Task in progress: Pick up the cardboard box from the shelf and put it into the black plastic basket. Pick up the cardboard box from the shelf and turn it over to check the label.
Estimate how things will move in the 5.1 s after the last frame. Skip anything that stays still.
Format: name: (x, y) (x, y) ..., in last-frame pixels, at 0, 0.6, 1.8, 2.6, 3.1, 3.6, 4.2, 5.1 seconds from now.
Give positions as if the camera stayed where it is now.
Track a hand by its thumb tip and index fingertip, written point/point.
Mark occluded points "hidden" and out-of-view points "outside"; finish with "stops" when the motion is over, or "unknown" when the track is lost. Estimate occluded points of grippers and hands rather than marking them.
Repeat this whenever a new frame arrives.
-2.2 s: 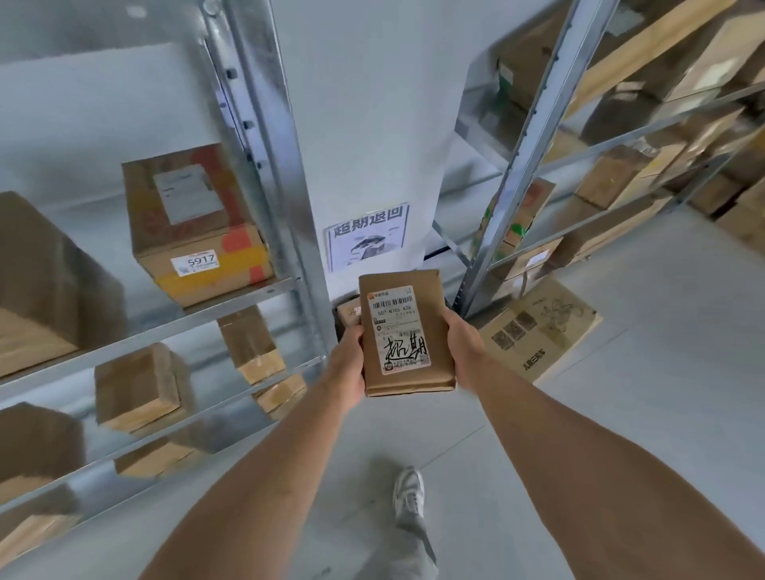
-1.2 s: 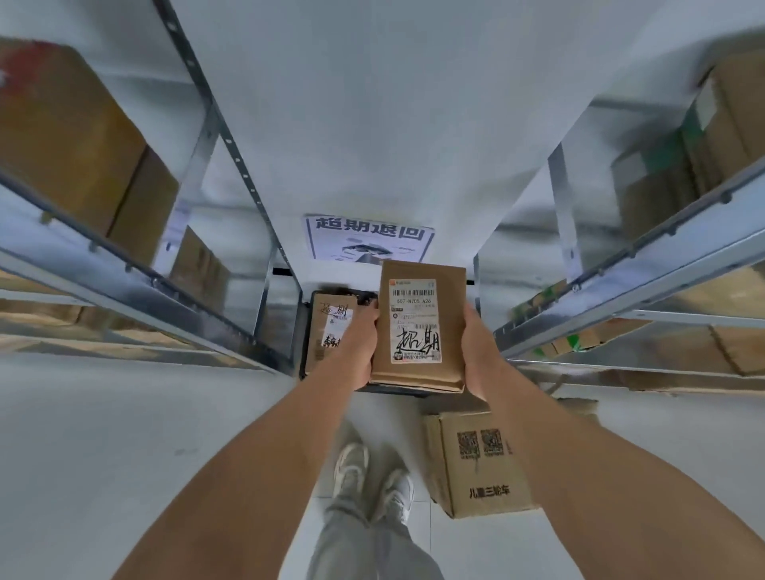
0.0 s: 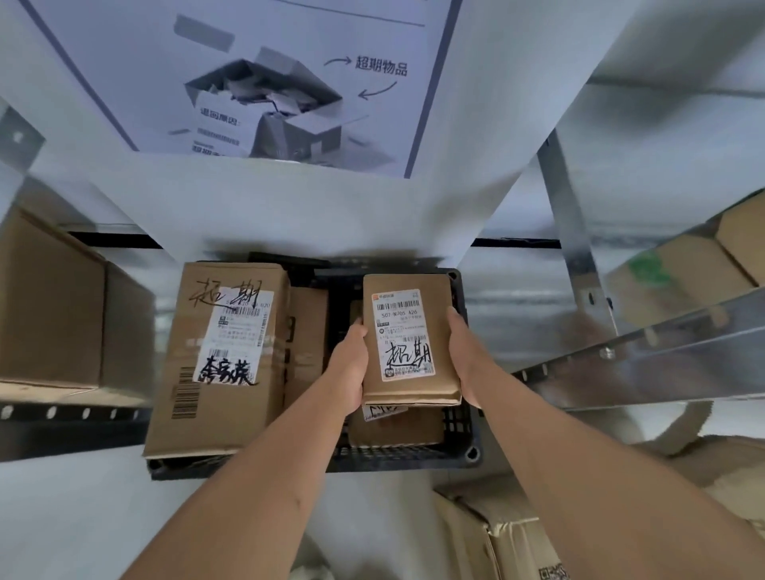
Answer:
left hand: (361, 329)/(372, 324) (362, 301)/(367, 307) unknown
right hand: (450, 312)/(418, 333) (455, 289)/(447, 297) unknown

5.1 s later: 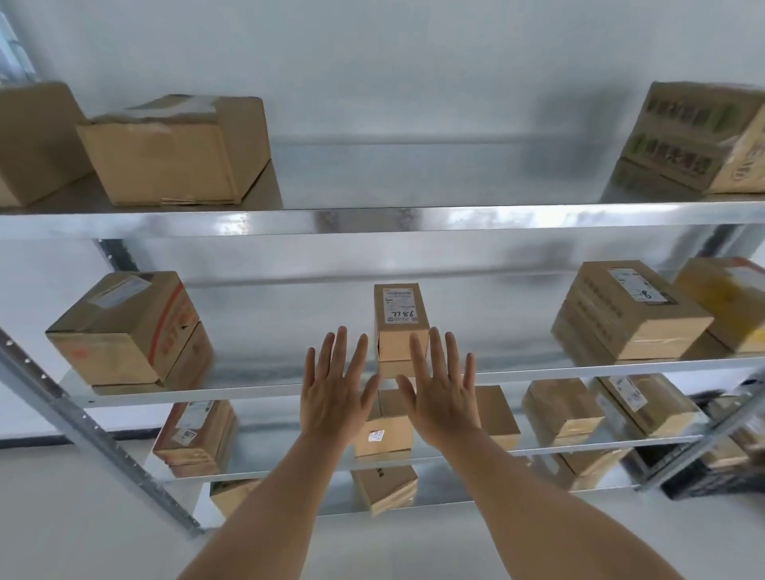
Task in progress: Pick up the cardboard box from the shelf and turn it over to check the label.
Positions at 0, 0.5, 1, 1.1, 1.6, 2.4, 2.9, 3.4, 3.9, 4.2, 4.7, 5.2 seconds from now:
large cardboard box with 6166 sticker: (384, 425) (384, 425) (384, 425) (384, 425) (380, 410) (381, 407) (380, 408) (383, 398) (383, 401) (382, 400) (376, 399) (382, 395)
left hand: (375, 372)/(359, 336) (374, 441)/(365, 416) (367, 431)/(360, 409) (367, 429)/(362, 410) (362, 411)/(357, 398) (362, 406)/(364, 411) (363, 415)/(364, 413) (366, 444)/(362, 421) (369, 446)/(362, 426) (370, 445)/(361, 424) (360, 439)/(360, 427) (358, 440)/(360, 431)
right hand: (401, 373)/(417, 333) (394, 445)/(405, 413) (391, 441)/(398, 412) (389, 443)/(397, 413) (395, 417)/(398, 403) (397, 410)/(399, 414) (398, 417)/(402, 417) (395, 446)/(400, 430) (392, 447)/(399, 430) (392, 445)/(399, 429) (418, 426)/(407, 425) (411, 433)/(423, 420)

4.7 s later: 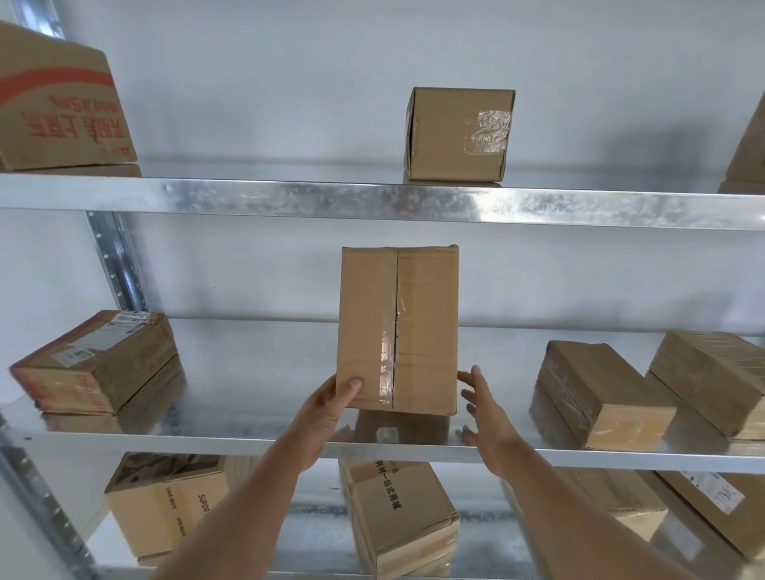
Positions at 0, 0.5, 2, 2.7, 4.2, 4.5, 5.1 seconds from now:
large cardboard box with 6166 sticker: (398, 330) (408, 325) (407, 337) (409, 331) stops
left hand: (363, 373)/(365, 370) (359, 379)/(365, 378) (371, 358)/(366, 340) (356, 356)/(362, 358) (374, 361)/(377, 350) (368, 356)/(372, 349) (338, 348)/(331, 342)
right hand: (472, 367)/(450, 374) (462, 364)/(480, 369) (447, 381)/(448, 366) (474, 365)/(502, 359) (442, 371)/(450, 357) (444, 368)/(449, 356) (451, 371)/(499, 359)

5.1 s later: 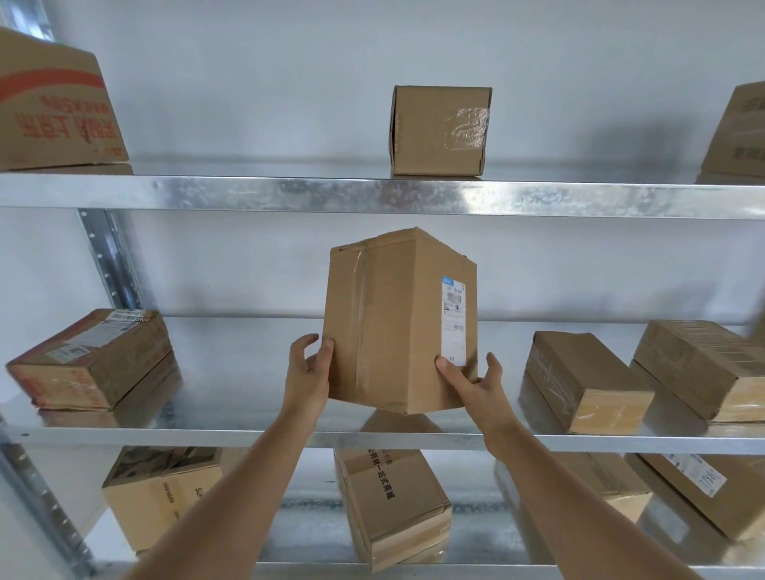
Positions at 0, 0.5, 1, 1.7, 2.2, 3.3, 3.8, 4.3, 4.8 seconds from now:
large cardboard box with 6166 sticker: (400, 323) (404, 328) (403, 328) (400, 334) (401, 350) stops
left hand: (328, 340)/(322, 335) (370, 347)/(366, 325) (369, 347)/(364, 322) (360, 332)/(363, 321) (356, 327)/(368, 328) (363, 325)/(339, 311) (407, 293)/(389, 262) (631, 337)/(578, 302) (593, 356)/(556, 329)
right hand: (437, 358)/(485, 349) (440, 364)/(461, 356) (440, 365)/(455, 347) (437, 327)/(455, 326) (440, 322)/(440, 330) (436, 321)/(454, 330) (488, 304)/(497, 276) (665, 322)/(660, 290) (633, 347)/(642, 316)

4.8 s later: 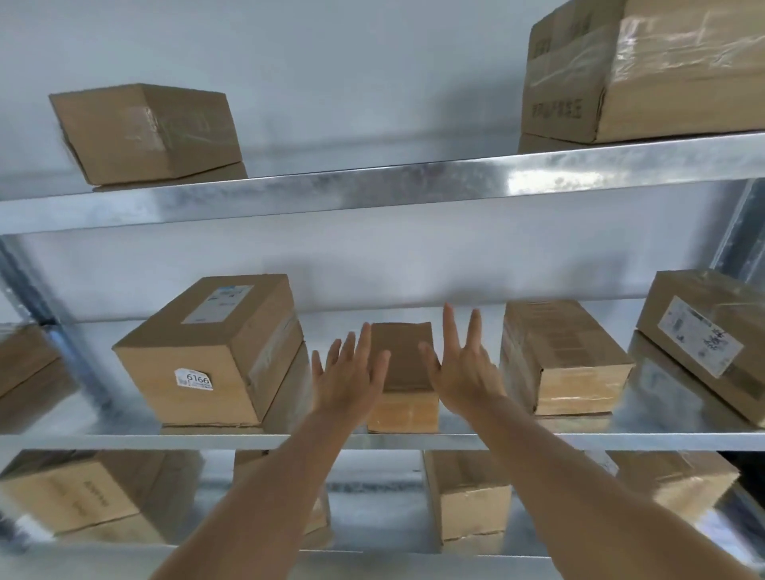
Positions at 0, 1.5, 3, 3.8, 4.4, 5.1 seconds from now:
small cardboard box marked 5288: (403, 377) (399, 348) (395, 345) (403, 346) (398, 343) (397, 346)
left hand: (385, 353)/(365, 324) (380, 382)/(379, 366) (374, 367)/(380, 371) (375, 369)/(382, 374) (362, 380)/(374, 375) (371, 375)/(376, 367)
right hand: (424, 342)/(448, 305) (414, 374)/(421, 373) (427, 377)/(414, 371) (422, 377)/(429, 372) (420, 385)/(418, 369) (420, 383)/(421, 369)

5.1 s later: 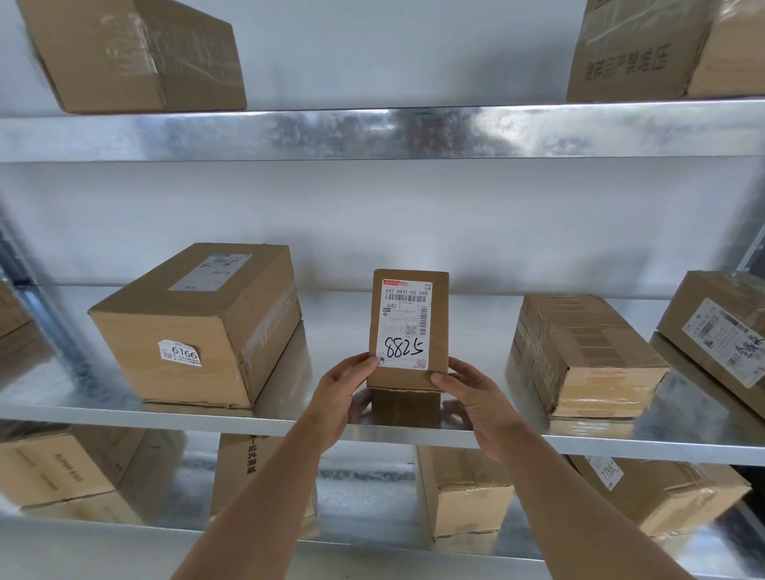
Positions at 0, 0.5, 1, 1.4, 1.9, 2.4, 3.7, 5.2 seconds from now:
small cardboard box marked 5288: (409, 330) (408, 328) (411, 346) (413, 347) (410, 347) (410, 348) (422, 348) (422, 348)
taped oblong cardboard box: (589, 355) (589, 355) (589, 355) (589, 355) (589, 355) (589, 355) (610, 348) (597, 332)
left hand: (378, 361)/(382, 352) (382, 364)/(386, 349) (387, 379)/(384, 348) (391, 380)/(384, 351) (382, 346)/(376, 320) (386, 371)/(379, 355) (610, 351)/(596, 335) (578, 384)/(560, 364)
right hand: (432, 373)/(432, 357) (430, 373)/(428, 356) (430, 378)/(430, 362) (426, 381)/(433, 367) (436, 346)/(440, 326) (438, 367)/(439, 331) (648, 344)/(624, 327) (638, 390)/(624, 373)

